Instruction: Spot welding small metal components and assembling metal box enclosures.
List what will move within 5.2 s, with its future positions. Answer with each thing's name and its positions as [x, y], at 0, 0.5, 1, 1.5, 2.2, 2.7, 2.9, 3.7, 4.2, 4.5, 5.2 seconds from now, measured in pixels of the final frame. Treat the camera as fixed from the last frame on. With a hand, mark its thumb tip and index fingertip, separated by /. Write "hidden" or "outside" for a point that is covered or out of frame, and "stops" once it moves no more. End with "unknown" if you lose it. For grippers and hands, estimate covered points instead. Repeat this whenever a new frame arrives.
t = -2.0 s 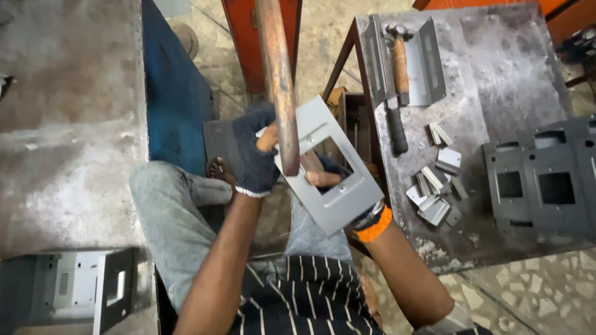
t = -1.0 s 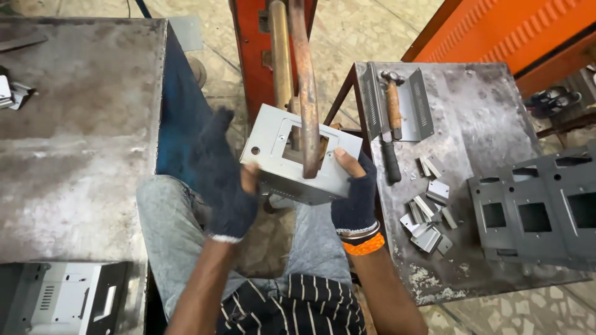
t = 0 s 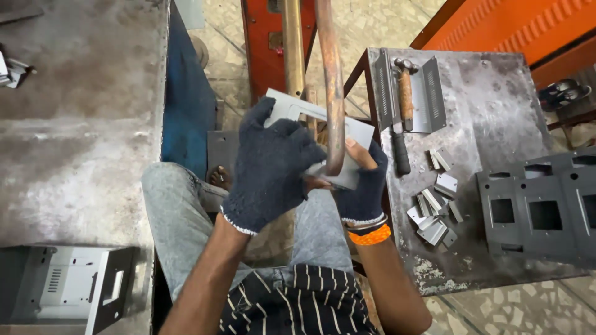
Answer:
grey sheet-metal enclosure with window: [317, 140] [324, 141] [335, 149] [361, 237] outside [7, 295] [12, 302] [60, 283] stops
left hand: [324, 186]/[316, 161] [324, 181]/[312, 149] [324, 190]/[315, 161] [275, 223]/[274, 212] outside outside outside outside [261, 196]/[254, 183] [458, 241]/[454, 207] outside
right hand: [355, 143]/[337, 140] [364, 140]/[350, 130] [366, 148]/[358, 137] [408, 229]/[405, 219] outside [47, 256]/[54, 232] [43, 264]/[53, 245] [59, 244]/[70, 230] [284, 192]/[286, 180] outside unknown

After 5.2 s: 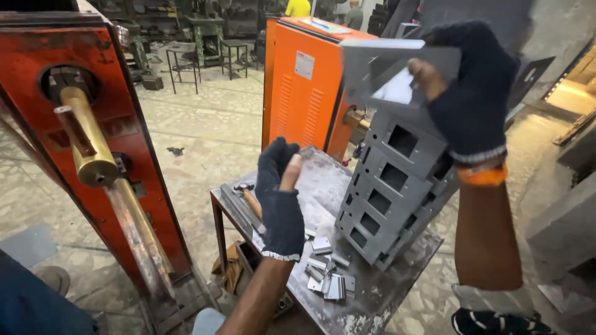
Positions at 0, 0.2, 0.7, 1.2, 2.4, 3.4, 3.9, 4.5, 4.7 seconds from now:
grey sheet-metal enclosure with window: [402, 76] [334, 176] [173, 309] [179, 284] [183, 272] [185, 277] [183, 280] [204, 294] [209, 296]
small bent metal bracket: hidden hidden hidden hidden [285, 235] [248, 295] [209, 257] [185, 285] [185, 286]
left hand: [298, 163]/[286, 145] [267, 219]/[266, 191] [103, 318]/[125, 320] [127, 267]/[135, 278] [129, 257]/[139, 265] [130, 262]/[137, 270] [125, 255]/[134, 268] [155, 278]/[163, 272] [158, 283]/[167, 278]
right hand: [429, 61]/[444, 41] [362, 144]/[369, 129] [197, 264]/[189, 266] [233, 256]/[219, 259] [293, 231]/[293, 234] [248, 293]/[243, 276] [219, 265]/[210, 262] [187, 291]/[176, 288] [186, 295]/[175, 290]

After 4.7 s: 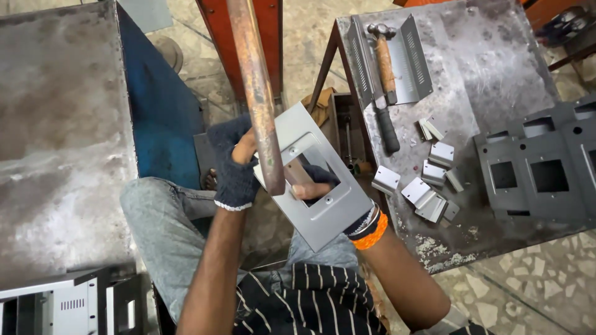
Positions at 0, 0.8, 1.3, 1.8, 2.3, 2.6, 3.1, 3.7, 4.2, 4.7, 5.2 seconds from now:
grey sheet-metal enclosure with window: [312, 177] [317, 175] [316, 171] [309, 171] [240, 182] [237, 167] [238, 161] [253, 196] [347, 243] outside outside
small bent metal bracket: [298, 174] [301, 173] [300, 172] [305, 168] hidden hidden hidden hidden [354, 227] outside outside
left hand: [262, 132]/[271, 129] [265, 143]/[270, 138] [264, 128]/[267, 139] [253, 130]/[259, 139] [226, 188]/[182, 158] [269, 207]/[259, 184] [253, 199]/[248, 185] [262, 221]/[242, 199] [224, 263]/[235, 235] outside outside
right hand: [298, 189]/[284, 169] [300, 186]/[292, 167] [300, 184]/[289, 172] [320, 164]/[312, 158] [312, 156]/[300, 145] [297, 163]/[294, 148] [307, 155]/[288, 152] [319, 168]/[312, 150] [402, 254]/[394, 239] outside outside

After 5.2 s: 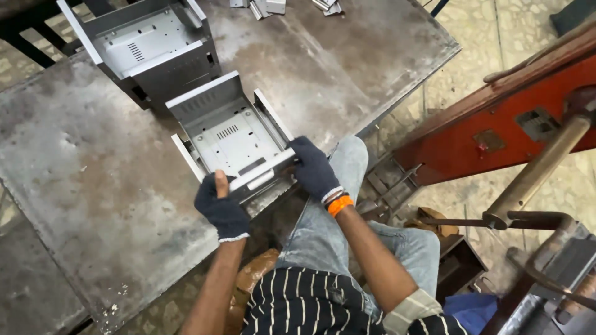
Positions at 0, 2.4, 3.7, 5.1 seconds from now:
grey sheet-metal enclosure with window: [233, 140] [351, 209] [351, 209] hidden
grey sheet-metal enclosure with window: hidden outside [549, 330] [529, 317]
left hand: [218, 171]/[227, 183] outside [569, 290]/[551, 278] [534, 262]/[532, 264]

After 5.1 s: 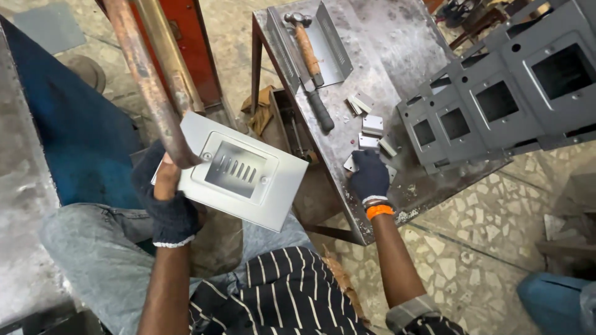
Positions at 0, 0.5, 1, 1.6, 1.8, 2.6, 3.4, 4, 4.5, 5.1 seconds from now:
grey sheet-metal enclosure with window: [237, 172] [237, 172] [238, 171] [239, 170] [240, 169] [238, 170] [222, 162] [227, 150] [237, 151] [245, 157]
small bent metal bracket: hidden hidden hidden [374, 138] [396, 138] [330, 138] [228, 160] [219, 149] [223, 148] [225, 149]
left hand: [174, 153]/[184, 149] [177, 154]/[181, 146] [175, 161]/[189, 142] [175, 152]/[183, 143] [178, 150]/[184, 143] [180, 149]/[186, 138] [157, 134]/[171, 132] [167, 101]/[177, 113] [185, 112]/[192, 114] [199, 137]/[201, 134]
right hand: [349, 175]/[355, 154] [362, 146]/[367, 137] [405, 128]/[390, 132] [379, 141]/[374, 133] [399, 138]/[390, 128] [329, 148]/[327, 153] [242, 158]/[239, 157] [221, 152]/[207, 145] [221, 160]/[209, 158] [222, 160]/[212, 158]

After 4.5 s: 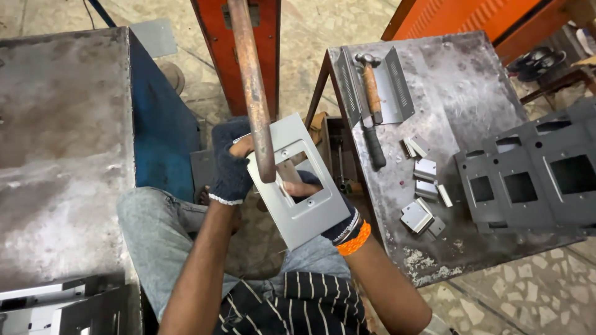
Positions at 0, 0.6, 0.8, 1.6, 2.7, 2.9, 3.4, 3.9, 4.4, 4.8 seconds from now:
grey sheet-metal enclosure with window: [298, 181] [302, 185] [302, 183] [307, 179] [306, 164] [292, 167] [250, 163] [254, 154] [262, 160] [266, 162]
small bent metal bracket: [289, 177] [290, 177] [291, 177] [293, 175] [300, 170] hidden hidden hidden hidden hidden
left hand: [260, 138]/[266, 140] [262, 157]/[264, 155] [267, 159]/[268, 158] [270, 152]/[272, 145] [254, 132]/[258, 139] [233, 154]/[236, 154] [268, 210]/[253, 175] [254, 200]/[247, 179] [260, 201]/[240, 178] [266, 206]/[244, 183]
right hand: [286, 187]/[275, 182] [287, 188]/[276, 182] [290, 187]/[280, 175] [290, 186]/[285, 175] [311, 169]/[305, 170] [363, 166]/[333, 158] [292, 160]/[278, 154] [293, 152]/[280, 158] [303, 151]/[289, 148] [309, 152]/[297, 154]

